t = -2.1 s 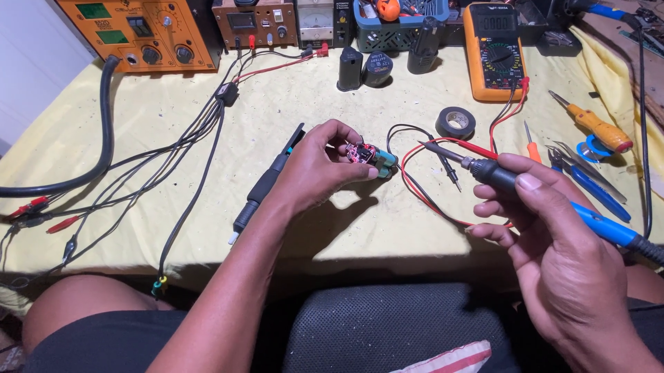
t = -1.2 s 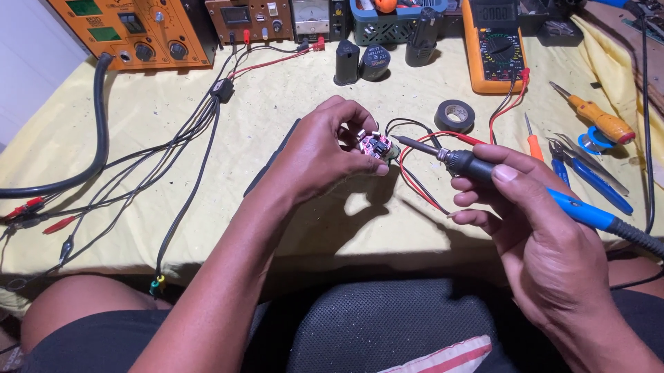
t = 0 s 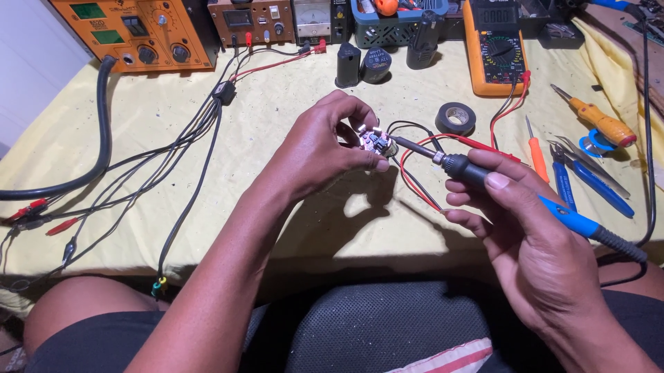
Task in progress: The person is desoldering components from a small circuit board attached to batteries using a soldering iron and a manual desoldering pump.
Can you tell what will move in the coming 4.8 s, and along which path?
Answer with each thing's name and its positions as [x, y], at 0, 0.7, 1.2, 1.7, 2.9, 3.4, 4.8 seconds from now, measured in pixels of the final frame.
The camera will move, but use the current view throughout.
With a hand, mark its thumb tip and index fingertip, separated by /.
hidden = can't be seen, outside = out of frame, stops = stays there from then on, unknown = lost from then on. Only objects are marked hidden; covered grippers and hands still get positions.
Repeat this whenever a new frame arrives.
teal battery pack with circuit board: [378, 144] [379, 143] [379, 142] [380, 143] [384, 140] [385, 139] [371, 158]
blue and black soldering iron: [505, 185] [506, 186] [510, 184] [512, 184] [520, 180] [529, 184] [548, 187]
left hand: [389, 167]/[372, 132] [390, 165]/[373, 132] [391, 160]/[377, 129] [393, 158]/[378, 129] [397, 152]/[384, 125] [399, 148]/[382, 124] [387, 167]/[371, 145]
right hand: [492, 183]/[471, 158] [493, 185]/[471, 156] [498, 179]/[474, 155] [500, 177]/[477, 153] [509, 171]/[483, 151] [515, 178]/[489, 152] [541, 176]/[518, 150]

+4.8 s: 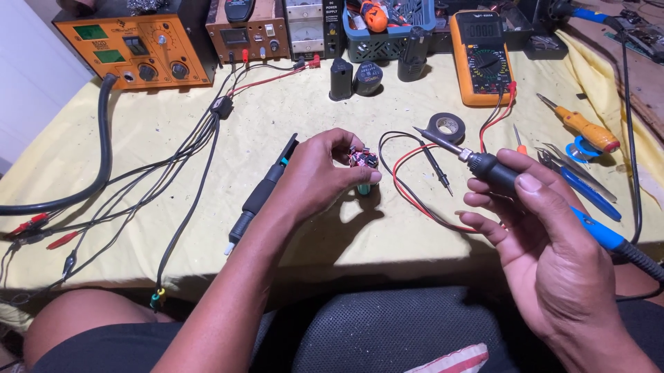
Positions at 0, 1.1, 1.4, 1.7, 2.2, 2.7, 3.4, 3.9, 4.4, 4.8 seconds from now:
teal battery pack with circuit board: [364, 168] [368, 168] [368, 169] [367, 169] [369, 167] [372, 169] [345, 191] [337, 194] [354, 170] [364, 163]
blue and black soldering iron: [531, 193] [532, 203] [533, 203] [533, 204] [532, 203] [535, 208] [524, 211] [521, 211] [483, 211] [640, 60]
left hand: [379, 176]/[364, 156] [375, 179]/[361, 149] [368, 176]/[359, 150] [370, 176]/[360, 148] [375, 168]/[364, 145] [386, 181]/[358, 157] [332, 215]/[336, 180] [328, 216]/[320, 188] [362, 175]/[348, 155] [373, 173]/[355, 153]
right hand: [524, 182]/[502, 158] [524, 190]/[499, 168] [524, 191]/[499, 169] [525, 193]/[501, 170] [523, 193]/[498, 171] [525, 197]/[500, 175] [516, 201]/[493, 178] [515, 202]/[489, 178] [476, 200]/[450, 177] [652, 60]/[642, 65]

